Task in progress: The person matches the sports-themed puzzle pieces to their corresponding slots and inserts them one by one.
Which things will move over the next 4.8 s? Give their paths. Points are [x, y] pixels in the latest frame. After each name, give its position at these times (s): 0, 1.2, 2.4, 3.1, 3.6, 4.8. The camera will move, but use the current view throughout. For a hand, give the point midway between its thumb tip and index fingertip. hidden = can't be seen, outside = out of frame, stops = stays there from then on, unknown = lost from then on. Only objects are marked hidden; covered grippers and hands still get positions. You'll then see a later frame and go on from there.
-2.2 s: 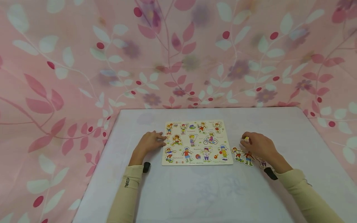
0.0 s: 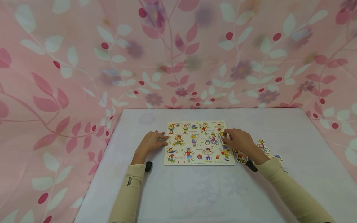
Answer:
puzzle piece of blond child in purple: [223, 137] [195, 139] stops
right hand: [222, 139] [194, 141] [195, 141] [221, 141] [243, 144] [260, 149]

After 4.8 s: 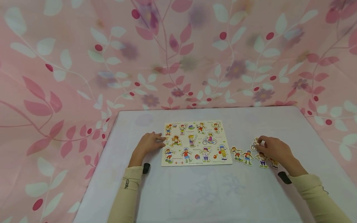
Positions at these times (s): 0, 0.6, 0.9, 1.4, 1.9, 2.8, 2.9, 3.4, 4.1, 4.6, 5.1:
cyclist puzzle piece: [257, 145] [255, 144] [251, 141] [234, 137] [218, 136] [209, 139] stops
right hand: [257, 147] [256, 146] [252, 143] [235, 139] [219, 139] [209, 141] [209, 141] [210, 141] [225, 144] [233, 152] [236, 155]

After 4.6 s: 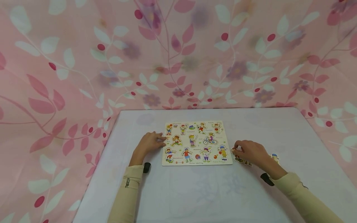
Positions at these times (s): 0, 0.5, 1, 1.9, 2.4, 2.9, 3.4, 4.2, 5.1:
skateboarder puzzle piece: [238, 155] [238, 155] [237, 153] [205, 151] [186, 153] [171, 154] stops
right hand: [233, 152] [236, 155] [237, 152] [204, 150] [184, 151] [170, 154] [169, 155] [169, 154] [198, 152]

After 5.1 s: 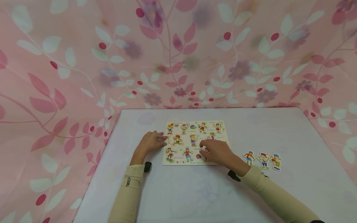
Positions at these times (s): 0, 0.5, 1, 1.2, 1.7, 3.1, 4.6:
puzzle piece of skater in red shirt and blue pants: [249, 158] [249, 158] [249, 158] [249, 158] [249, 158] [214, 149] [188, 154]
right hand: [199, 152] [223, 149] [239, 153] [243, 156] [248, 160] [212, 148] [187, 155]

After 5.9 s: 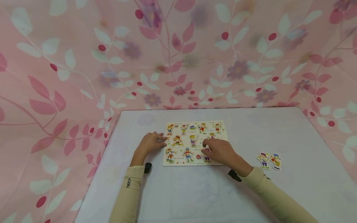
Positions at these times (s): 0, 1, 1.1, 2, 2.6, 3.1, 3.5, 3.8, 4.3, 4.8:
puzzle piece of child in purple cap and shorts: [263, 160] hidden hidden [262, 160] [258, 157] [240, 154] [225, 153] [218, 154] [209, 153] [207, 154]
right hand: [202, 152] [246, 154] [250, 155] [265, 164] [260, 161] [241, 157] [226, 155] [219, 155] [210, 154] [207, 155]

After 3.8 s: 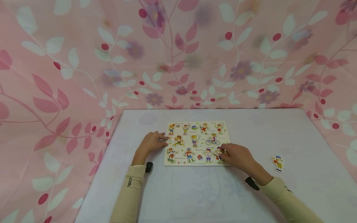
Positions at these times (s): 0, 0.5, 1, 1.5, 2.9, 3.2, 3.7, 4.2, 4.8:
puzzle piece of child in purple cap and shorts: [220, 154] [210, 153] stops
right hand: [220, 155] [211, 155] [208, 156] [207, 156] [260, 160] [272, 163] [281, 166] [282, 167] [278, 165]

